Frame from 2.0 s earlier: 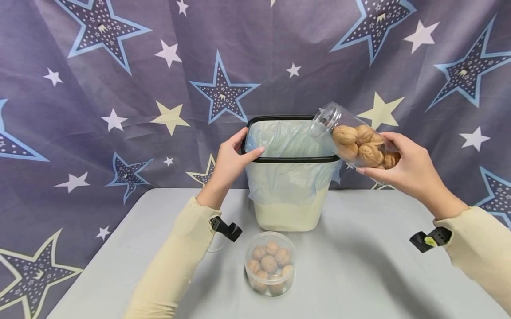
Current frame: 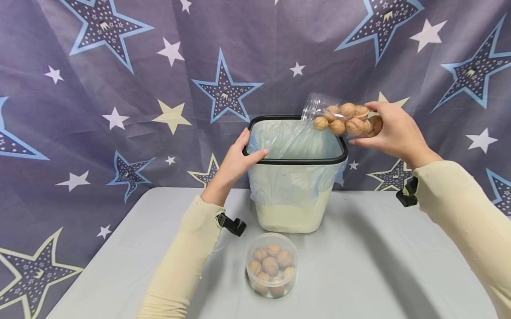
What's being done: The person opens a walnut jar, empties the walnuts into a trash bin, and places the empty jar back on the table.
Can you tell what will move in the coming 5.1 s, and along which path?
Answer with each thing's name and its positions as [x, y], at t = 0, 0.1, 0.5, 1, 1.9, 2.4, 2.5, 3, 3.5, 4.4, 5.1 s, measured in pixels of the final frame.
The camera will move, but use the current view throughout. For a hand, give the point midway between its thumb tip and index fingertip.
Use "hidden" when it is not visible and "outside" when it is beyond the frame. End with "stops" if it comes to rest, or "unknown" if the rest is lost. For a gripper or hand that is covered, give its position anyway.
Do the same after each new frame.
tall clear plastic jar: [342, 117] [341, 117] [340, 116] [336, 110] [334, 116] [332, 117] [332, 117] [330, 117] [328, 117] [331, 117] [328, 120]
bunch of walnuts: [347, 121] [346, 121] [345, 120] [343, 112] [339, 117] [337, 117] [336, 117] [334, 118] [329, 119] [331, 118] [328, 123]
right hand: [352, 126] [351, 126] [351, 124] [349, 117] [346, 117] [346, 118] [345, 118] [343, 116] [342, 115] [346, 115] [344, 119]

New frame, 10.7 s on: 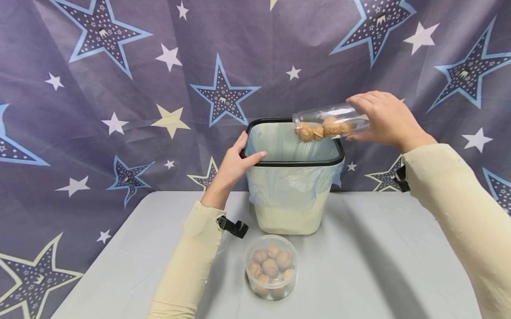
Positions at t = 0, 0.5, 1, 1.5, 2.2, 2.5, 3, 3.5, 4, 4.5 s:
bunch of walnuts: [325, 129] [322, 128] [323, 130] [323, 129] [323, 130] [323, 130] [321, 132] [320, 127] [311, 134] [309, 133]

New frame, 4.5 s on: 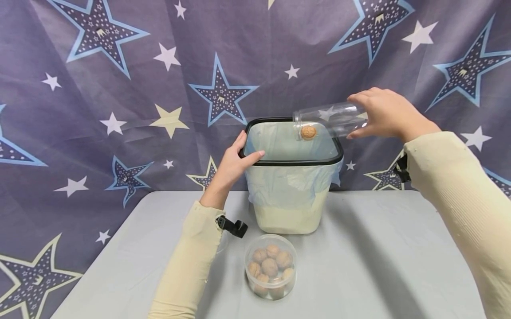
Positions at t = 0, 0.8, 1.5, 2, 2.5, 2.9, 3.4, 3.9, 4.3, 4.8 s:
tall clear plastic jar: [330, 121] [331, 122] [328, 121] [329, 122] [327, 121] [326, 122] [326, 115] [327, 113] [337, 104] [358, 107]
right hand: [343, 119] [343, 119] [341, 120] [342, 119] [341, 119] [341, 119] [340, 114] [341, 110] [352, 108] [366, 121]

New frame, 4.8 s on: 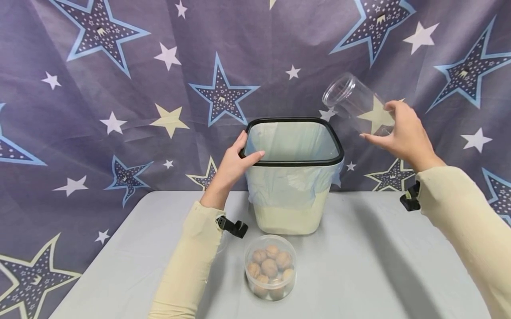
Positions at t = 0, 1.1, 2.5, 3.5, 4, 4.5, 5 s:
tall clear plastic jar: [359, 107] [372, 146] [358, 184] [354, 191] stops
right hand: [367, 121] [369, 159] [351, 190] [347, 196] stops

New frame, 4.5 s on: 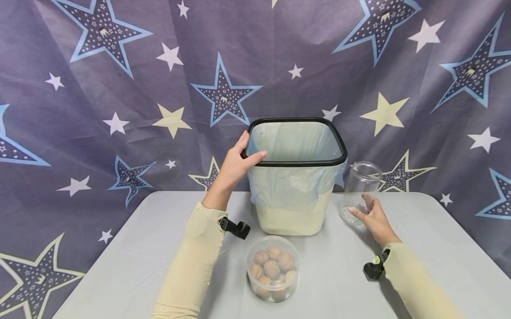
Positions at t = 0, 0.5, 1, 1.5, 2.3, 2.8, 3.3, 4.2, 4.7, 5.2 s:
left hand: [250, 141] [250, 141] [251, 141] [245, 148] [237, 196] [240, 234] [241, 248] [249, 259] [255, 264] [258, 265]

